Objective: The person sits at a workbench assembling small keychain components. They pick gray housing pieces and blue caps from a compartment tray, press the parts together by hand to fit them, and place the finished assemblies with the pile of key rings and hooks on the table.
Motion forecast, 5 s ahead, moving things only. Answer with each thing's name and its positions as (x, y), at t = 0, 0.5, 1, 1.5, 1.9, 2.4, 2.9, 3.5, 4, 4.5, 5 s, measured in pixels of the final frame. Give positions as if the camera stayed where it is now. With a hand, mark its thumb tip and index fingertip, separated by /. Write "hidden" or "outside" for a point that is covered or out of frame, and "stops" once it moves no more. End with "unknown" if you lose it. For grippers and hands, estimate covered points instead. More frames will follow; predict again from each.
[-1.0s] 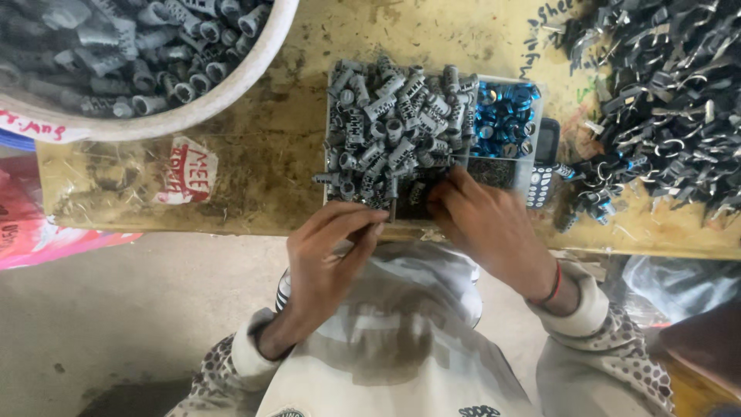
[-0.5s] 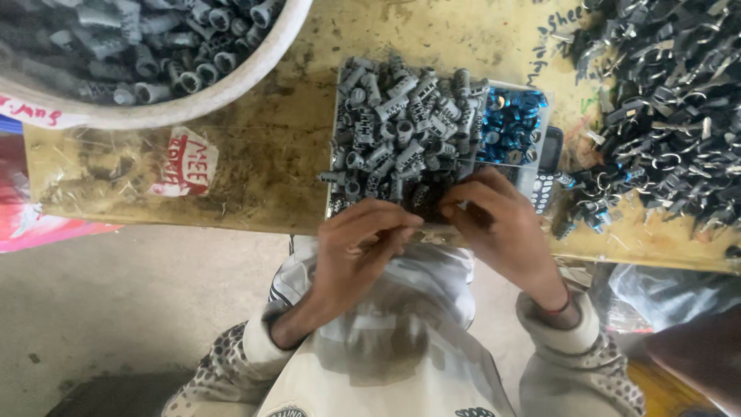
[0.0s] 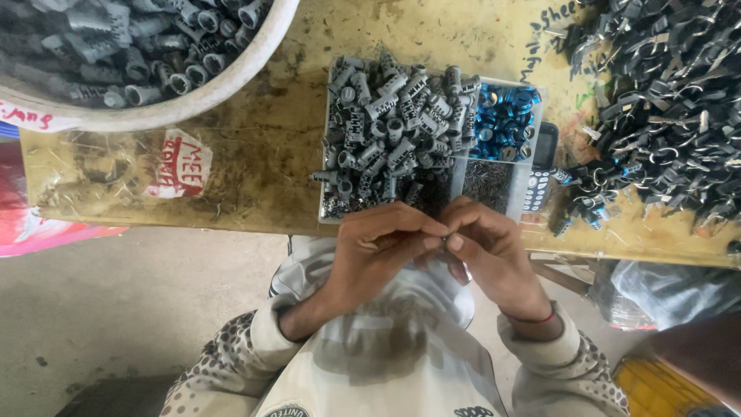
small metal keychain component: (443, 239) (448, 254) (438, 243) (455, 246) (445, 257) (425, 268) (423, 279) (430, 247) (424, 256) (411, 246) (427, 249)
thin metal pin: hidden hidden hidden (479, 252) (448, 258) hidden hidden hidden hidden hidden hidden
left hand: (431, 242)/(439, 228) (437, 263)/(440, 249) (425, 257)/(430, 246) (442, 252)/(448, 242) (433, 260)/(438, 248) (420, 274)/(423, 264) (413, 280)/(417, 271) (409, 284)/(414, 279) (407, 275)/(412, 268) (413, 268)/(406, 266) (423, 264)/(426, 251)
right hand: (453, 238)/(446, 234) (455, 258)/(470, 221) (501, 214)/(506, 206) (483, 246)/(484, 234) (454, 263)/(462, 255) (433, 270)/(436, 267) (432, 281)/(435, 266) (442, 249)/(440, 234) (430, 264)/(433, 242) (436, 259)/(422, 246) (431, 264)/(432, 239)

